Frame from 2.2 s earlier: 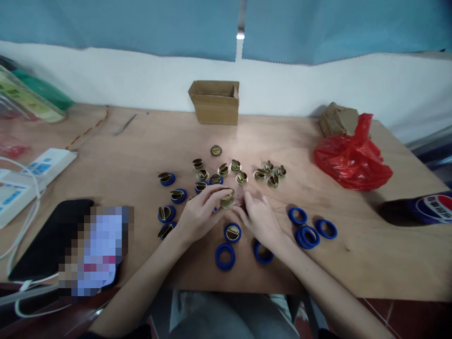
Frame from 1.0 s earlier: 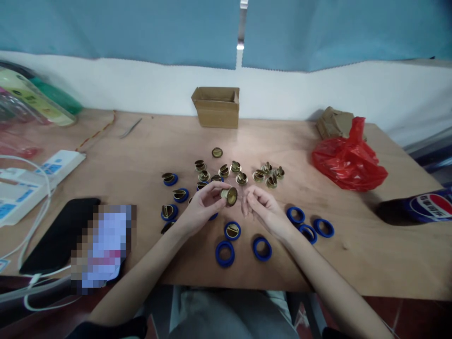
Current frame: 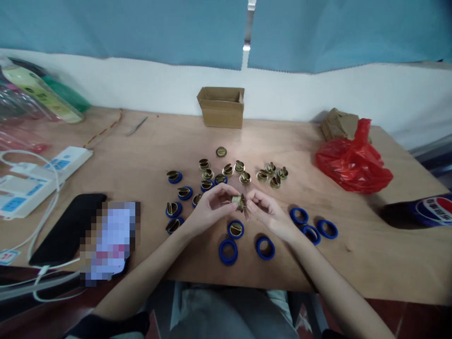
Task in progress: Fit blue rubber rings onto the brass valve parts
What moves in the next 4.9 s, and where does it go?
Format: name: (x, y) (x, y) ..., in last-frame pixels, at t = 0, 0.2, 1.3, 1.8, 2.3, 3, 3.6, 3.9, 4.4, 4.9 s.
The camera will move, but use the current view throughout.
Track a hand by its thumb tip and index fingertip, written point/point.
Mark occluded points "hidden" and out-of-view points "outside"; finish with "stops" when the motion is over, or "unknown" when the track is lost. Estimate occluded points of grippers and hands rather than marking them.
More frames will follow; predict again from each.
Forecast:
brass valve part: (239, 202) (239, 201) (234, 211) (235, 211) (234, 211) (236, 210) (237, 208) (236, 206) (234, 207) (234, 210)
left hand: (239, 205)/(237, 197) (239, 206)/(237, 196) (235, 200)/(235, 203) (235, 201)/(235, 205) (233, 202)/(234, 205) (237, 203)/(237, 203) (235, 201)/(235, 201) (238, 202)/(234, 199) (239, 211)/(242, 205) (239, 216)/(247, 202)
right hand: (246, 202)/(248, 208) (244, 203)/(249, 209) (238, 218)/(233, 224) (237, 218)/(235, 224) (232, 221)/(234, 223) (244, 208)/(252, 214) (242, 215)/(238, 209) (244, 216)/(241, 209) (256, 202)/(253, 207) (258, 199)/(256, 206)

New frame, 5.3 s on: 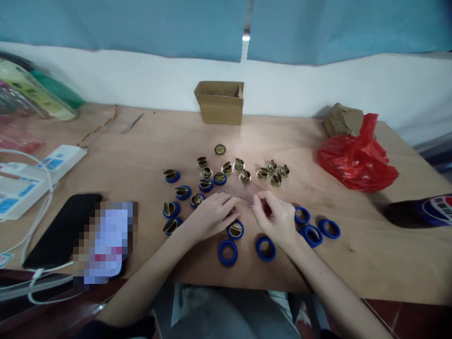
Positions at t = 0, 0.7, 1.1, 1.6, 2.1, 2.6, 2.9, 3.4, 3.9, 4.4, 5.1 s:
brass valve part: (232, 210) (225, 209) (228, 209) (229, 198) (227, 199) (241, 202) (243, 202) (243, 201) (243, 205) stops
blue rubber ring: (266, 247) (266, 247) (267, 246) (266, 219) (236, 207) (237, 201) (239, 200) (243, 201) stops
left hand: (239, 212)/(239, 209) (228, 212)/(223, 211) (231, 216)/(227, 208) (229, 207)/(231, 198) (237, 209)/(236, 192) (239, 209)/(245, 189) (237, 204)/(244, 186) (237, 200)/(239, 187) (238, 199)/(241, 188) (238, 199)/(241, 193) (238, 201)/(243, 194)
right hand: (256, 198)/(255, 206) (294, 211)/(297, 203) (265, 256)/(261, 241) (265, 226)/(257, 215) (236, 217)/(232, 200) (240, 211)/(235, 190) (239, 213)/(240, 188) (257, 190)/(252, 190) (252, 198)/(247, 201) (251, 196)/(251, 206) (251, 200)/(249, 208)

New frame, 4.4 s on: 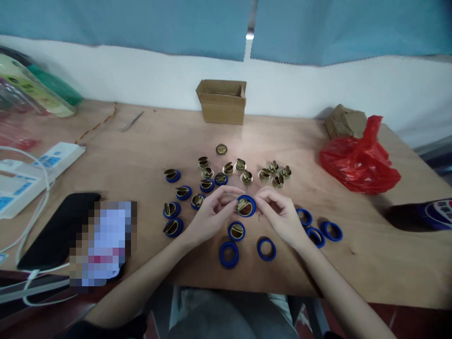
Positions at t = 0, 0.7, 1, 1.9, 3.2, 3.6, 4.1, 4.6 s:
brass valve part: (245, 207) (245, 209) (247, 207) (245, 197) (231, 192) (217, 218) (202, 238) (203, 237)
blue rubber ring: (245, 205) (245, 205) (245, 203) (245, 196) (229, 192) (221, 217) (204, 239) (204, 238)
left hand: (240, 200)/(243, 194) (240, 202)/(245, 195) (242, 203)/(247, 195) (239, 203)/(240, 183) (237, 201)/(233, 182) (227, 221)/(227, 206) (202, 241)/(205, 234) (243, 178)/(240, 174)
right hand: (254, 197)/(253, 208) (253, 201)/(251, 209) (254, 198)/(253, 207) (251, 201)/(247, 193) (264, 193)/(261, 189) (264, 193)/(262, 188) (261, 194)/(260, 191) (265, 194)/(261, 192)

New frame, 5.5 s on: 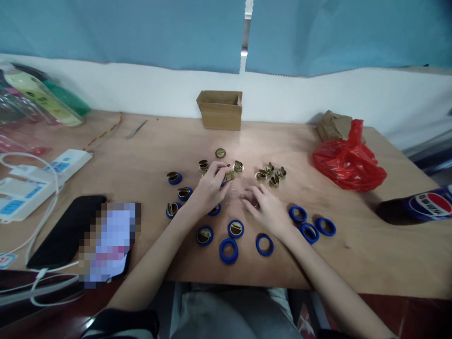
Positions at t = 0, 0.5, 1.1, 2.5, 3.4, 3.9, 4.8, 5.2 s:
brass valve part: (229, 176) (231, 179) (230, 181) (230, 176) (245, 193) stops
left hand: (229, 180)/(233, 172) (232, 183)/(238, 177) (230, 182)/(235, 177) (229, 172)/(230, 170) (247, 192)/(244, 187) stops
right hand: (245, 200)/(244, 193) (239, 199)/(232, 192) (234, 205)/(232, 200) (251, 186)/(251, 182) (258, 185)/(253, 191) (254, 189)/(251, 193) (252, 191)/(255, 191) (251, 190)/(256, 190)

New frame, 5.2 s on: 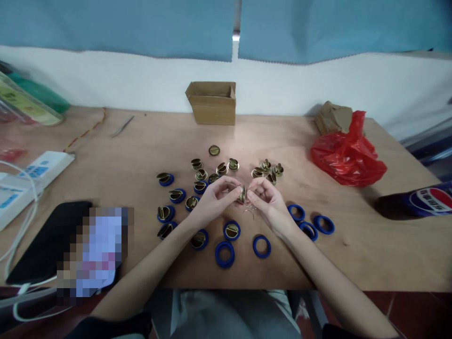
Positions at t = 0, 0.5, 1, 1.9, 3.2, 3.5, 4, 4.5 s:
thin wire spring clip: (247, 193) (251, 194) (248, 193) (247, 194) (253, 192) (256, 195) (253, 192) (251, 188)
right hand: (246, 192)/(252, 190) (253, 189)/(257, 184) (255, 185)/(253, 188) (252, 191)/(247, 194) (253, 192)/(256, 195) (254, 185)/(259, 195) (259, 181)/(258, 191) (258, 190)/(255, 190)

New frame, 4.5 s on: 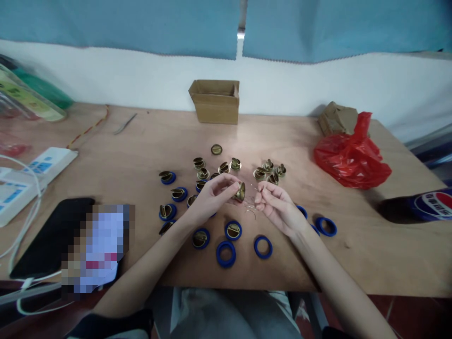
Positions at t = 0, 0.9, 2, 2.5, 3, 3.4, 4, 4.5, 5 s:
brass valve part: (240, 192) (243, 198) (244, 199) (245, 201) (245, 202) (245, 203) (244, 196) (240, 189) (243, 192)
thin wire spring clip: (254, 188) (249, 199) (247, 203) hidden hidden hidden hidden hidden hidden
left hand: (241, 185)/(241, 186) (247, 192)/(243, 191) (247, 192)/(244, 194) (247, 197)/(246, 196) (250, 203)/(245, 198) (250, 206)/(245, 200) (243, 191)/(243, 190) (238, 185)/(237, 183) (241, 189)/(241, 188)
right hand: (261, 191)/(258, 191) (250, 199)/(255, 206) (244, 208)/(253, 210) (245, 210)/(253, 212) (244, 213)/(253, 212) (244, 215)/(253, 214) (247, 205)/(248, 206) (249, 204)/(240, 197) (254, 202)/(247, 202)

